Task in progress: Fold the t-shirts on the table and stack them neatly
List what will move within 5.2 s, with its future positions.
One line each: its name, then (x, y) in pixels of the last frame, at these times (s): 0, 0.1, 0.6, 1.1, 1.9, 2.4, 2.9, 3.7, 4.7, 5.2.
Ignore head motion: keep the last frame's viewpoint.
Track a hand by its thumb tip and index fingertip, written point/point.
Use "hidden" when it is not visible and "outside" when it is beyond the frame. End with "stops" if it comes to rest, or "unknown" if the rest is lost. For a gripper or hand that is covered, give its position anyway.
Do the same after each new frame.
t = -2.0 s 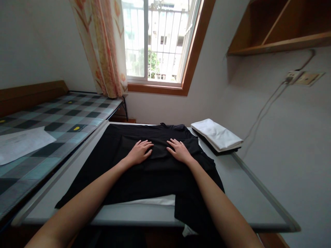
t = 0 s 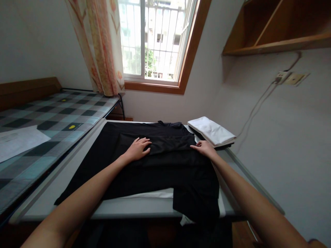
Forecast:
folded black t-shirt: (156, 150) (156, 150) (156, 149) (156, 149) (156, 149) (155, 147) (148, 146) (142, 148) stops
right hand: (190, 146)/(196, 148) (189, 147)/(195, 147) (190, 144)/(192, 142) (188, 141)/(193, 142) (190, 144)/(187, 141) (185, 138)/(185, 135) (154, 136)/(154, 135) (152, 146)/(152, 139) (166, 139)/(170, 144) (164, 138)/(169, 143)

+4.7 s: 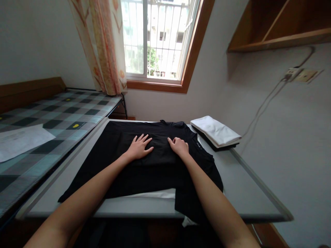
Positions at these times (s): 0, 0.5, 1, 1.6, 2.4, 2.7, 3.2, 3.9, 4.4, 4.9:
folded black t-shirt: (146, 149) (145, 149) (145, 149) (163, 145) (165, 146) (164, 145) (165, 145) (160, 143) (147, 142) (145, 130)
left hand: (153, 148)/(152, 139) (162, 161)/(164, 146) (162, 160)/(164, 145) (156, 147)/(157, 141) (144, 137)/(138, 136) (141, 136)/(139, 133) (144, 142)/(142, 133) (140, 134)/(138, 129) (144, 135)/(139, 131) (139, 129)/(141, 110)
right hand: (168, 138)/(172, 143) (166, 137)/(171, 142) (164, 140)/(166, 140) (180, 137)/(183, 132) (185, 136)/(184, 137) (185, 129)/(179, 133) (183, 135)/(181, 138) (179, 131)/(177, 129) (159, 146)/(158, 143) (164, 139)/(163, 138)

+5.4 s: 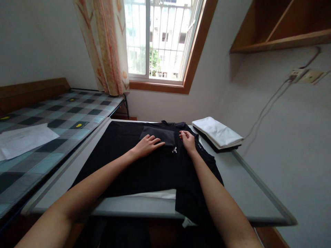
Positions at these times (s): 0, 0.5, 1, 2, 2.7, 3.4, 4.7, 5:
left hand: (157, 147)/(165, 142) (142, 134)/(142, 135) (145, 136)/(143, 134) (137, 140)/(141, 142) (153, 149)/(160, 143) (153, 150)/(159, 143) unknown
right hand: (181, 131)/(179, 132) (171, 138)/(172, 138) (172, 139)/(171, 136) (169, 145)/(169, 145) (157, 151)/(159, 137) (158, 151)/(159, 138) unknown

